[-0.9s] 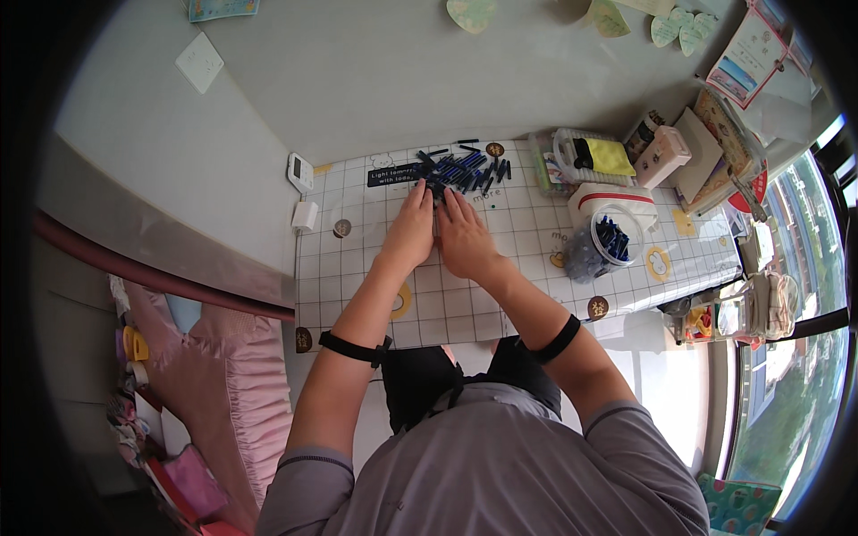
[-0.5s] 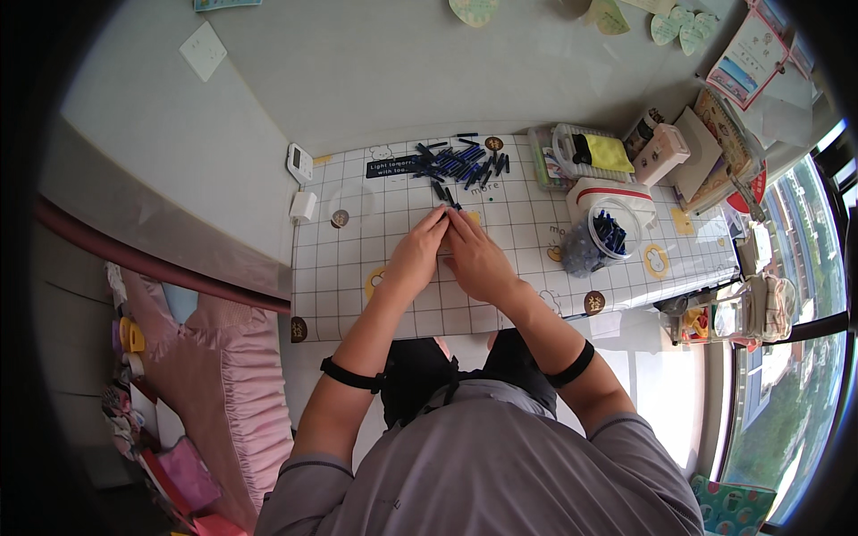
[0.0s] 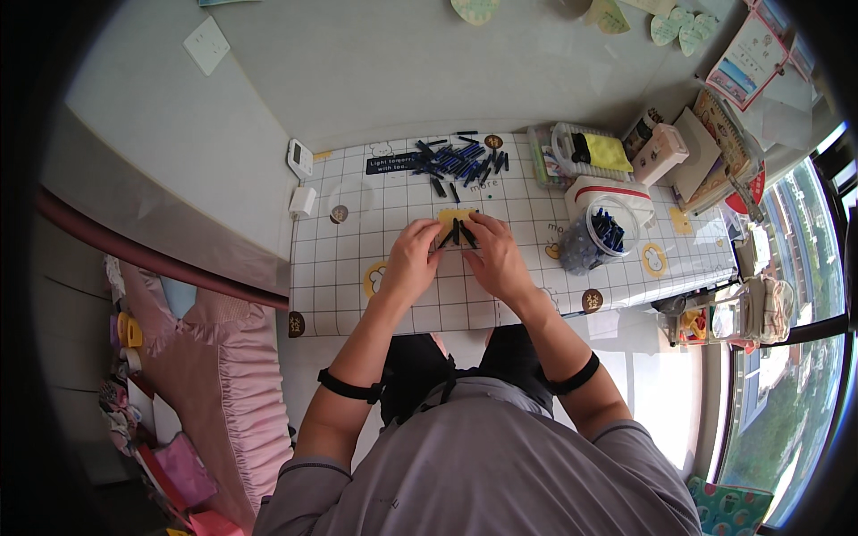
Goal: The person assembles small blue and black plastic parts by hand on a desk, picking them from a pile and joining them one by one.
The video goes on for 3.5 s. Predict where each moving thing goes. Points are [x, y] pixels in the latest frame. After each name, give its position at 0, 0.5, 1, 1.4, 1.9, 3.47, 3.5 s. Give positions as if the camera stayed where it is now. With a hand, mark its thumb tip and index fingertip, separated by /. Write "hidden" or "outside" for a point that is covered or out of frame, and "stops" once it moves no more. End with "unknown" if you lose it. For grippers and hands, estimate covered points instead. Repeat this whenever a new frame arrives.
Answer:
left hand: [462, 244]/[466, 218] [469, 232]/[461, 223] [470, 236]/[463, 225] [460, 228]/[457, 227] [469, 235]/[468, 233] [485, 234]/[469, 226] [485, 235]/[469, 227]
right hand: [490, 251]/[490, 219] [487, 242]/[485, 225] [495, 233]/[499, 229] [494, 233]/[498, 226] [479, 246]/[482, 234] [500, 234]/[504, 226] [500, 234]/[504, 226]

